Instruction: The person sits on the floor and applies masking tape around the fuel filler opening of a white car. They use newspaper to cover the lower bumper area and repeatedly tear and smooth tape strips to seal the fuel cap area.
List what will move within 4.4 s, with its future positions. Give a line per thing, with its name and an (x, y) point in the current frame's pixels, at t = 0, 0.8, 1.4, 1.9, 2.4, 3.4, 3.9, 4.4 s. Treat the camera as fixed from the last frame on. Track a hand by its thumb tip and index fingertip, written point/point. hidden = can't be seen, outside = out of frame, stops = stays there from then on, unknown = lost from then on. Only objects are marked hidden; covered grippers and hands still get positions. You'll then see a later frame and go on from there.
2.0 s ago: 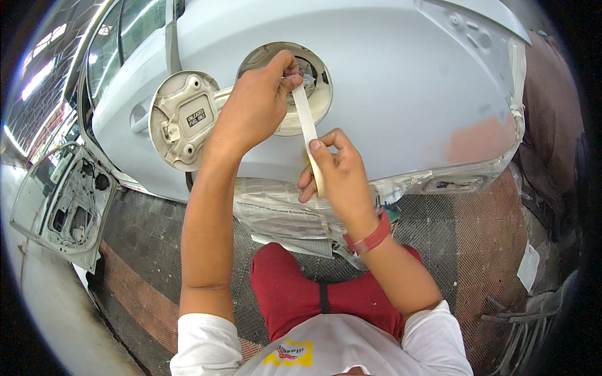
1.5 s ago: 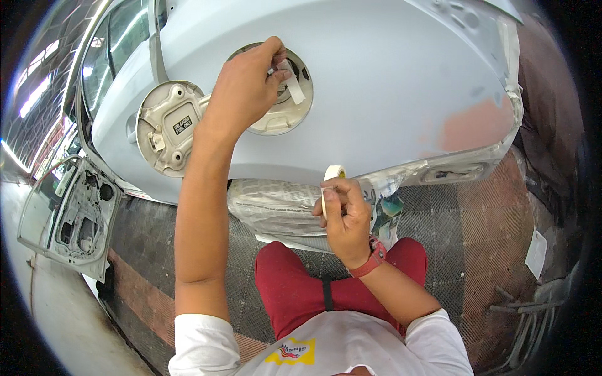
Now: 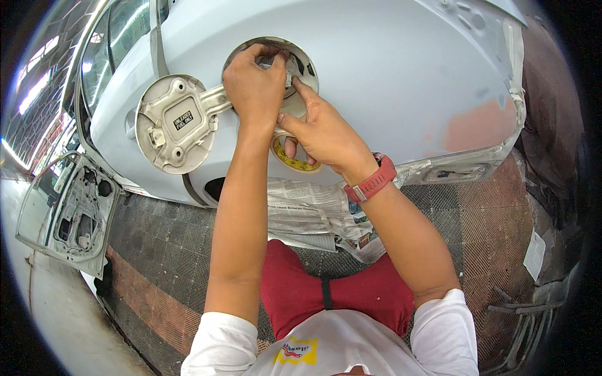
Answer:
masking tape roll: (296, 150) (367, 262) (383, 278) (384, 279) (380, 223) (384, 157) (334, 59) (320, 46)
short masking tape strip: (289, 79) (300, 85) (292, 82) (285, 80) hidden hidden hidden hidden
short masking tape strip: hidden hidden hidden hidden hidden (308, 162) (286, 92) (287, 87)
left hand: (279, 54)/(266, 51) (292, 93)/(294, 70) (282, 87)/(287, 78) (282, 87)/(285, 72) (287, 101)/(287, 71) (291, 151)/(282, 145) (285, 98)/(275, 102) (284, 91)/(268, 85)
right hand: (277, 117)/(297, 85) (366, 253)/(367, 237) (387, 262)/(385, 256) (389, 262)/(386, 258) (378, 240)/(392, 204) (347, 190)/(361, 154) (299, 88)/(299, 76) (302, 75)/(289, 60)

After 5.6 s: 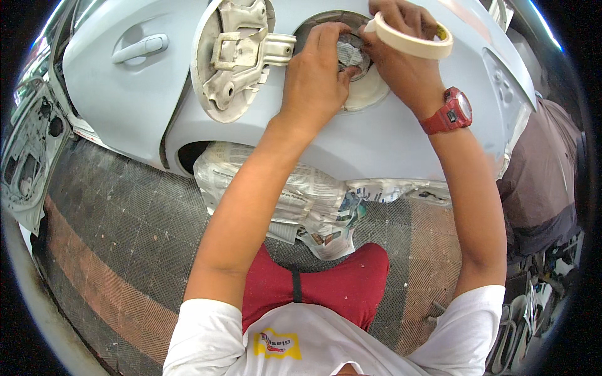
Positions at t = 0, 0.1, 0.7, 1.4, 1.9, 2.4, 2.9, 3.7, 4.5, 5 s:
masking tape roll: (413, 35) (402, 45) (412, 60) (393, 57) (449, 203) (410, 234) (386, 210) (349, 226) (429, 197) (431, 72)
short masking tape strip: hidden hidden hidden hidden (322, 71) (309, 71) (324, 71) hidden hidden hidden
long masking tape strip: hidden hidden hidden hidden hidden hidden hidden (339, 200) (368, 193) (353, 80)
left hand: (355, 69)/(348, 41) (354, 70)/(349, 40) (316, 82)/(334, 35) (321, 81)/(313, 34) (308, 56)/(298, 63) (302, 59)/(296, 66) (308, 57)/(297, 65) (329, 176)/(323, 173) (352, 181)/(357, 168) (334, 81)/(331, 74)
right hand: (370, 33)/(371, 19) (366, 41)/(363, 24) (372, 66)/(367, 50) (357, 68)/(355, 47) (391, 182)/(403, 162) (364, 228)/(371, 216) (371, 225)/(387, 202) (347, 219)/(338, 210) (400, 215)/(404, 205) (376, 91)/(380, 87)

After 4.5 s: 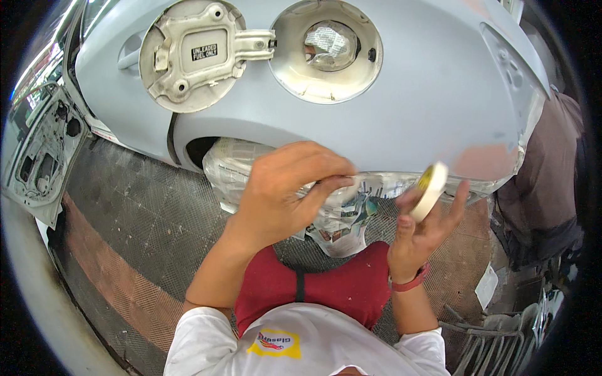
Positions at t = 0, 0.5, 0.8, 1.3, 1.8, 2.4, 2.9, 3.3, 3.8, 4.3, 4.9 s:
masking tape roll: (428, 192) (418, 50) (401, 42) (398, 39) hidden hidden hidden (420, 37) (426, 20) (416, 18) (413, 19)
long masking tape strip: (353, 186) (334, 67) (332, 68) (334, 70) (367, 122) (366, 123) (368, 123) (370, 124) (362, 104) (353, 89) (354, 88)
left hand: (335, 173)/(339, 159) (314, 70)/(312, 63) (312, 65)/(309, 56) (311, 62)/(315, 50) (315, 54)/(318, 47) (307, 51)/(318, 45) (307, 52)/(323, 40) (320, 62)/(327, 39) (322, 56)/(330, 24) (323, 58)/(325, 22) (331, 60)/(321, 25)
right hand: (394, 212)/(400, 201) (359, 76)/(363, 72) (359, 70)/(361, 69) (361, 71)/(362, 75) (361, 66)/(363, 74) (360, 63)/(362, 71) (361, 65)/(364, 73) (370, 64)/(372, 71) (372, 51)/(377, 56) (371, 49)/(372, 52) (368, 46)/(366, 44)

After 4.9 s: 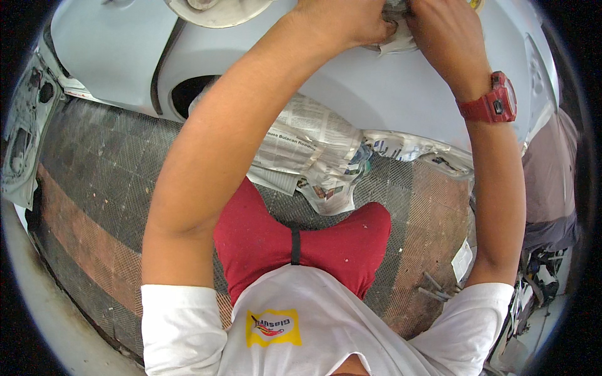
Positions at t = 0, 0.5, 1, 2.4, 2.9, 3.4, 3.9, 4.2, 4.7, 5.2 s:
masking tape roll: (474, 4) (400, 190) (378, 220) stops
long masking tape strip: (396, 43) (392, 45) (369, 31) (389, 27) (389, 29) (391, 23) (394, 24) (401, 6) outside outside
left hand: (375, 9)/outside (392, 12)/outside (376, 2)/outside (394, 2)/outside (397, 4)/outside outside (399, 1)/outside outside outside outside
right hand: (420, 9)/(418, 6) (360, 195)/(366, 188) (353, 220)/(356, 220) stops

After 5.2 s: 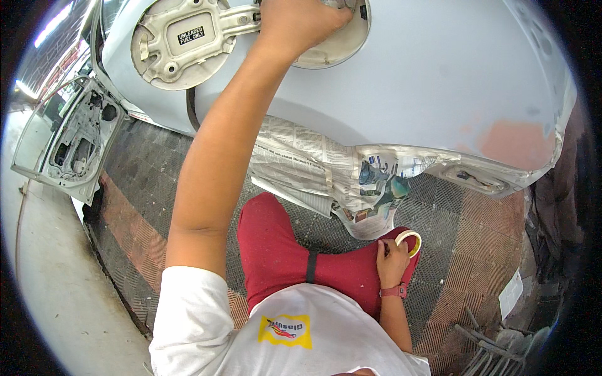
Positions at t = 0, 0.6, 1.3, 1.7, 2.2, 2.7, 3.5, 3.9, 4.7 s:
long masking tape strip: (349, 5) (352, 18) (359, 28) (355, 24) (353, 4) hidden hidden hidden hidden
left hand: (345, 3)/outside (336, 5)/outside (341, 7)/outside (345, 5)/outside outside outside outside outside outside

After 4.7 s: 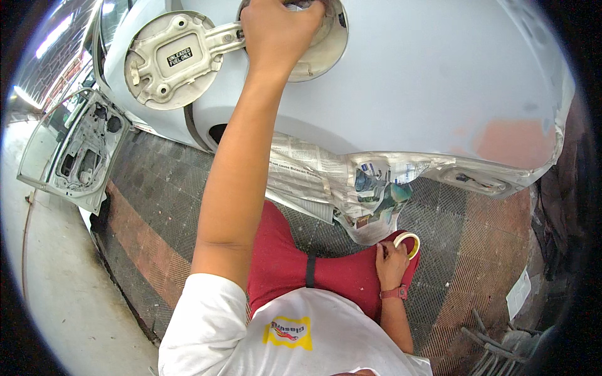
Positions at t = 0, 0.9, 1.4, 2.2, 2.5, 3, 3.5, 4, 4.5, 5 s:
masking tape roll: (406, 246) (407, 246) (406, 244) (411, 248) (410, 247) (408, 245) (408, 245) (397, 72) (342, 19) (336, 18)
left hand: outside outside outside (274, 8)/outside (278, 4)/outside (278, 6)/(287, 2) (280, 4)/(284, 2) (285, 6)/(284, 5) (291, 10)/(287, 10) (287, 9)/(284, 11)
right hand: (379, 246)/(384, 246) (380, 246)/(386, 246) (380, 244)/(385, 245) (384, 248)/(389, 248) (384, 246)/(388, 247) (382, 245)/(386, 246) (382, 246)/(386, 246) (339, 129)/(344, 88) (313, 83)/(325, 56) (313, 82)/(320, 55)

